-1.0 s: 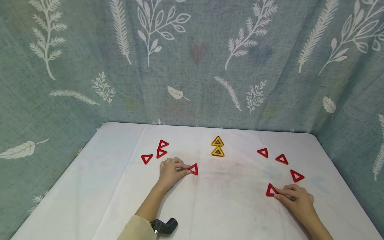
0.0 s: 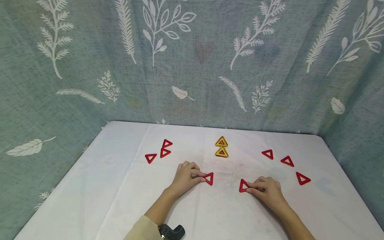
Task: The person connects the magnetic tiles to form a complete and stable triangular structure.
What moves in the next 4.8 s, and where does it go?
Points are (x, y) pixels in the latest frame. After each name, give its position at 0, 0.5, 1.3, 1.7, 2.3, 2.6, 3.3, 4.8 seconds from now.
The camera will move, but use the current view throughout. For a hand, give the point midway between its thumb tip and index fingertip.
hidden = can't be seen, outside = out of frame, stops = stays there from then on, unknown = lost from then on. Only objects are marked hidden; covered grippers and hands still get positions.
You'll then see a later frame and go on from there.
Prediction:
red and yellow triangular magnetic tile: (209, 179) (219, 183) (222, 184) (221, 183) (223, 184) (222, 184) stops
red and yellow triangular magnetic tile: (244, 186) (234, 184) (230, 185) stops
red and yellow triangular magnetic tile: (302, 179) (302, 179) (302, 179) (302, 179) (302, 179) (302, 179) (302, 179) (290, 176)
left hand: (198, 177) (209, 181) (211, 182) (212, 182) (214, 182) (214, 182) (213, 183) (216, 184)
right hand: (239, 186) (229, 185) (226, 184) (226, 184) (237, 188) (248, 189) (282, 194) (282, 176)

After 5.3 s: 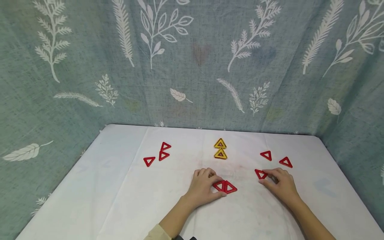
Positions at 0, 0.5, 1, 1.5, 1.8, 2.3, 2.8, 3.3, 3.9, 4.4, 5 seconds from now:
red and yellow triangular magnetic tile: (261, 175) (248, 177) (241, 184) (237, 185) (237, 185) (234, 182) (234, 180) (234, 180) (229, 175) stops
right hand: (254, 176) (239, 178) (233, 184) (230, 187) (229, 185) (243, 176) (259, 171) (273, 169) (283, 161) (282, 163) (281, 165)

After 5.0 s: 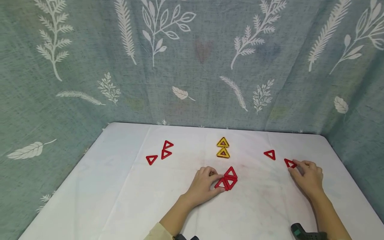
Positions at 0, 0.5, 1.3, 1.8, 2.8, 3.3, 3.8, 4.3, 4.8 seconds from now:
red and yellow triangular magnetic tile: (222, 185) (222, 184) (222, 184) (222, 184) (223, 185) (223, 185) (224, 186) (223, 196) (223, 196)
red and yellow triangular magnetic tile: (231, 173) (232, 173) (231, 173) (231, 173) (231, 173) (229, 172) (229, 173) (225, 180) (225, 179)
red and yellow triangular magnetic tile: (290, 164) (285, 167) (271, 176) (260, 180) (244, 185) (242, 185) (239, 186) (237, 190) (237, 189)
right hand: (285, 165) (278, 169) (263, 177) (251, 182) (235, 187) (233, 187) (231, 186) (230, 190) (231, 190)

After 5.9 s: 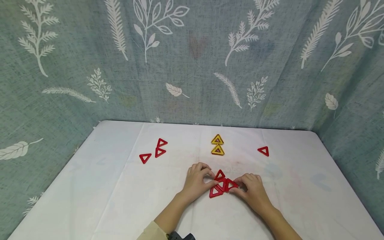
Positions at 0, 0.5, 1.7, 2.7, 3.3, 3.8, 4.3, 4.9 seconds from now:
red and yellow triangular magnetic tile: (215, 191) (213, 190) (215, 193) (213, 192) (212, 189) (210, 186) (212, 184) (216, 186)
red and yellow triangular magnetic tile: (220, 175) (219, 176) (219, 179) (219, 181) (219, 185) stops
red and yellow triangular magnetic tile: (230, 185) (229, 185) (224, 182) (225, 184) (222, 191) stops
left hand: (208, 180) (208, 178) (209, 180) (210, 180) (207, 184) (198, 185) (202, 181) (208, 185)
right hand: (224, 186) (223, 186) (216, 183) (216, 183) (217, 189) stops

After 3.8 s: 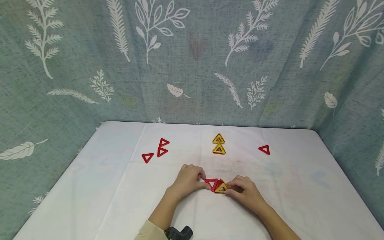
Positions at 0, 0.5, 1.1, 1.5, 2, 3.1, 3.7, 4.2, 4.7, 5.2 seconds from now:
red and yellow triangular magnetic tile: (212, 184) (213, 182) (218, 184) (217, 183) (217, 179) (217, 160) stops
red and yellow triangular magnetic tile: (218, 187) (218, 187) (220, 188) (220, 187) (218, 182) (218, 162) stops
red and yellow triangular magnetic tile: (220, 183) (219, 183) (221, 184) (221, 183) (220, 178) (219, 159) stops
red and yellow triangular magnetic tile: (221, 189) (221, 189) (221, 189) (221, 187) (218, 182) (218, 161) stops
left hand: (200, 184) (204, 180) (210, 184) (209, 184) (207, 180) (206, 160) (201, 164) (185, 166) (165, 170) (145, 170)
right hand: (217, 189) (217, 189) (217, 189) (216, 187) (216, 183) (214, 162) (223, 162) (234, 161) (249, 159) (255, 156)

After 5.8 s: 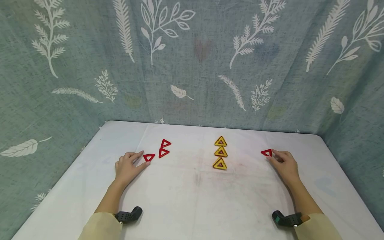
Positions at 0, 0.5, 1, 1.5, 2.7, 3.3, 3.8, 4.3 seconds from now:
red triangular magnetic tile: (268, 153) (268, 152) (265, 157) (264, 163) (258, 181) (254, 185) (250, 189) (242, 192)
red triangular magnetic tile: (149, 157) (150, 158) (153, 164) (156, 171) (161, 178) (167, 181) (179, 186) (190, 190)
left hand: (139, 157) (140, 157) (143, 163) (146, 171) (154, 178) (160, 182) (171, 186) (182, 191)
right hand: (262, 153) (261, 152) (259, 156) (256, 162) (252, 180) (248, 185) (243, 188) (234, 192)

